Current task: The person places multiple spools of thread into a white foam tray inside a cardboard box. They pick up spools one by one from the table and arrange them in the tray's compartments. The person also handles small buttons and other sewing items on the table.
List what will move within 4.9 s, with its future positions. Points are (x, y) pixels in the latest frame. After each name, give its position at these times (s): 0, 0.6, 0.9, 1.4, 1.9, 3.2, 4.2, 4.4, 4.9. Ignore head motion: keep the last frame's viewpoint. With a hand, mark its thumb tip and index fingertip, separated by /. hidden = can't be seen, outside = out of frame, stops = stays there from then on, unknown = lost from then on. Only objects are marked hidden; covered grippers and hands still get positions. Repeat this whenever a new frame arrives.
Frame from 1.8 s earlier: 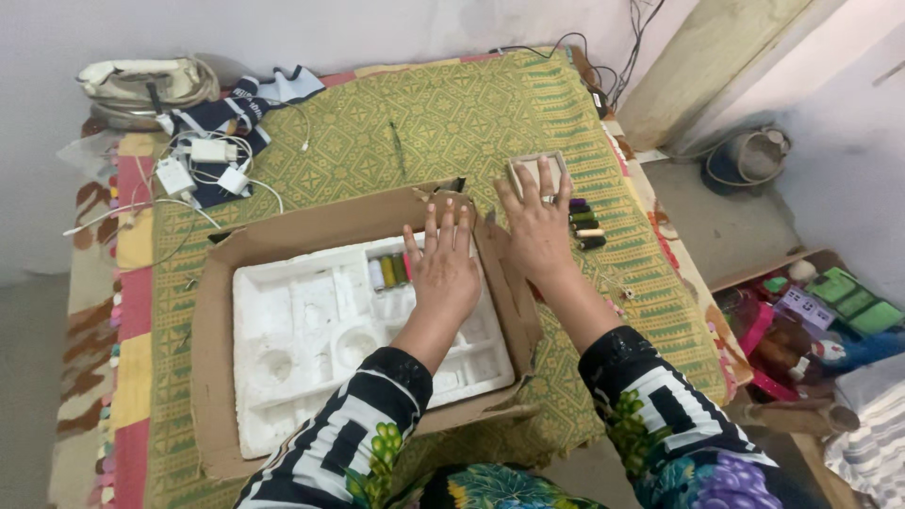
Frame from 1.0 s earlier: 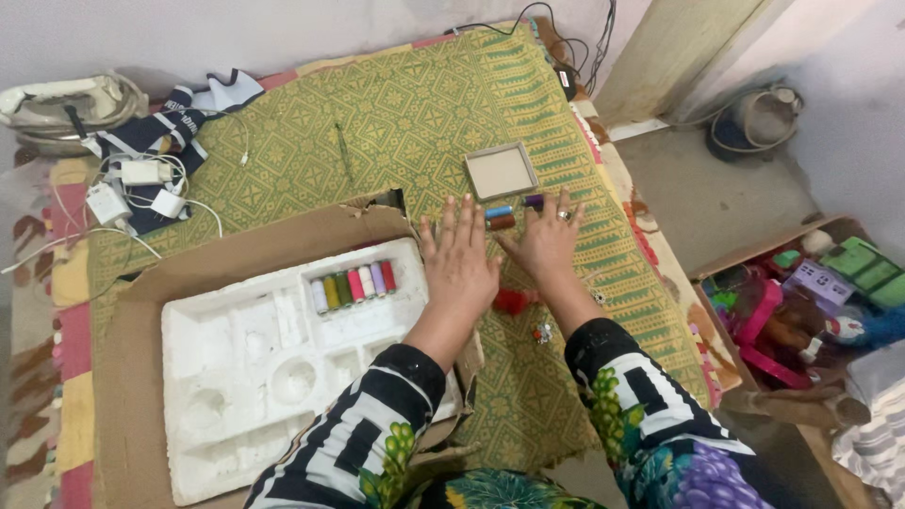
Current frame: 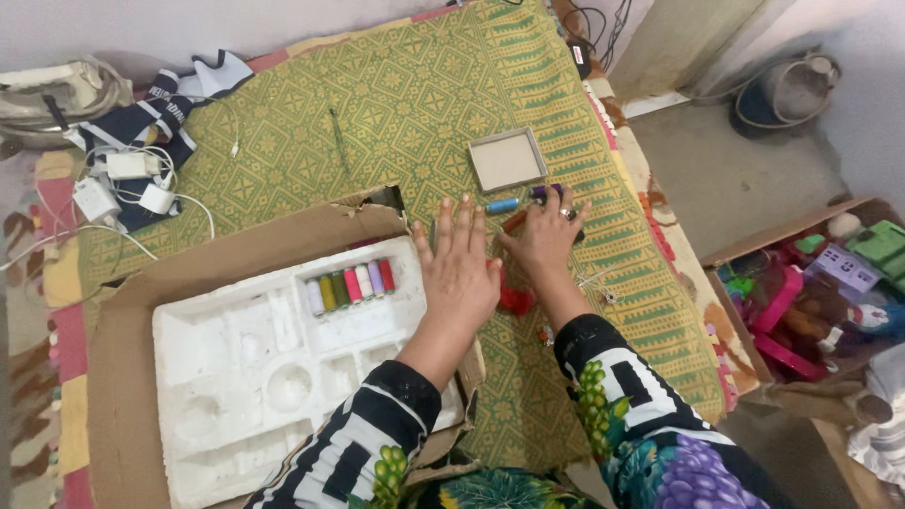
brown thread spool: (515, 221) (489, 209) (419, 241) (376, 288) (391, 282) (403, 274) stops
left hand: (496, 262)/(475, 209) (469, 280)/(452, 225) (406, 305)/(381, 250) (338, 326)/(308, 280) (330, 335)/(300, 288) (365, 305)/(334, 257) (503, 259)/(484, 199) (512, 255)/(489, 194) (515, 253)/(490, 194)
right hand: (500, 237)/(531, 216) (480, 234)/(497, 185) (420, 269)/(416, 217) (388, 305)/(374, 274) (392, 293)/(385, 270) (370, 302)/(365, 252) (511, 232)/(536, 187) (511, 231)/(535, 189) (495, 223)/(534, 203)

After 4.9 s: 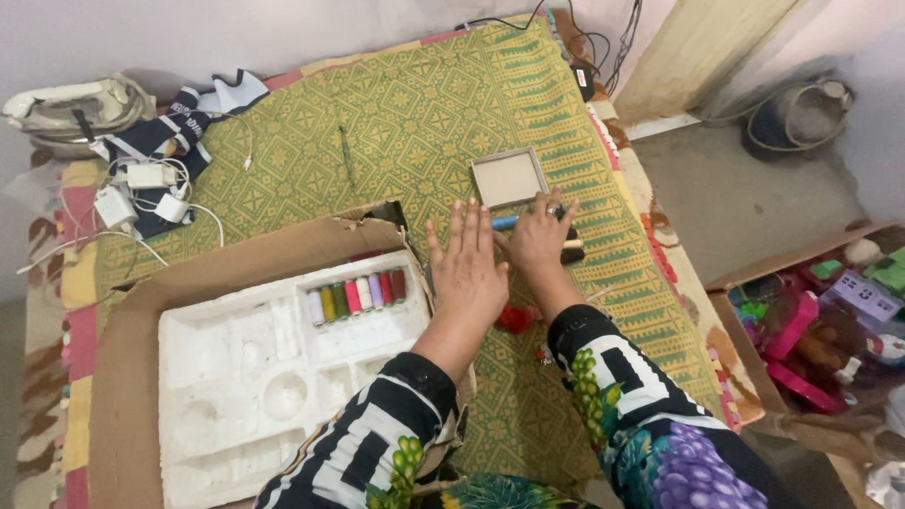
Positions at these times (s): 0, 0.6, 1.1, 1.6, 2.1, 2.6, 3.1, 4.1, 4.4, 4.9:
blue thread spool: (505, 222) (506, 222) (508, 215) (460, 211) (392, 290) hidden hidden (414, 278) stops
left hand: (504, 266)/(480, 208) (502, 264)/(479, 208) (488, 271)/(469, 215) (412, 278)/(400, 231) (342, 312)/(332, 264) (333, 322)/(321, 272) (329, 325)/(318, 274) (368, 306)/(352, 256) (408, 299)/(392, 244) (480, 283)/(469, 226)
right hand: (490, 235)/(530, 216) (486, 230)/(532, 209) (493, 237)/(534, 209) (448, 246)/(468, 198) (385, 316)/(377, 275) (394, 295)/(397, 273) (396, 303)/(400, 289) (391, 268)/(391, 224) (429, 259)/(434, 218) (521, 246)/(536, 208)

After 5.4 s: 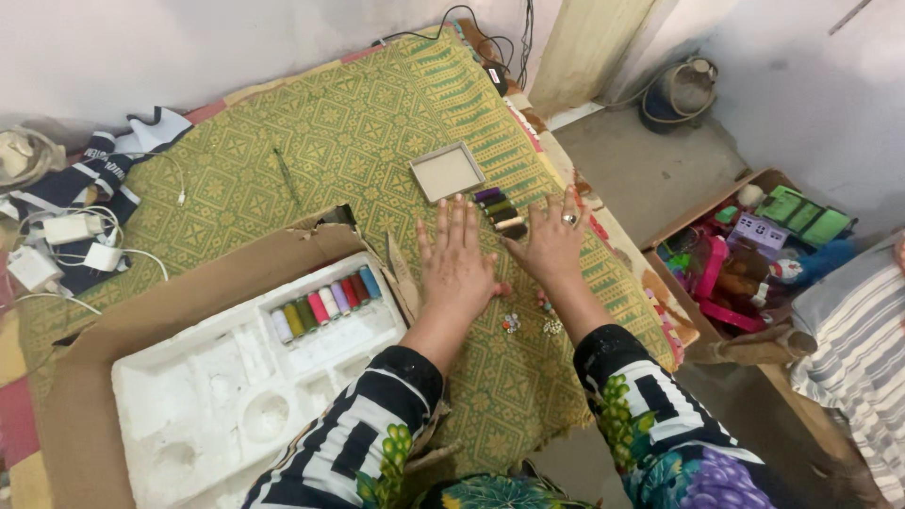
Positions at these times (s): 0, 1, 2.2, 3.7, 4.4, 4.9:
black thread spool: (515, 232) (518, 233) (360, 261) (313, 350) stops
left hand: (495, 256)/(466, 202) (495, 255)/(476, 200) (316, 329)/(302, 277) (247, 395)/(218, 345) (247, 391)/(224, 340) (253, 384)/(233, 335)
right hand: (504, 243)/(533, 204) (506, 246)/(536, 219) (349, 290)/(353, 238) (335, 331)/(312, 333) (337, 348)/(329, 339) (338, 343)/(330, 354)

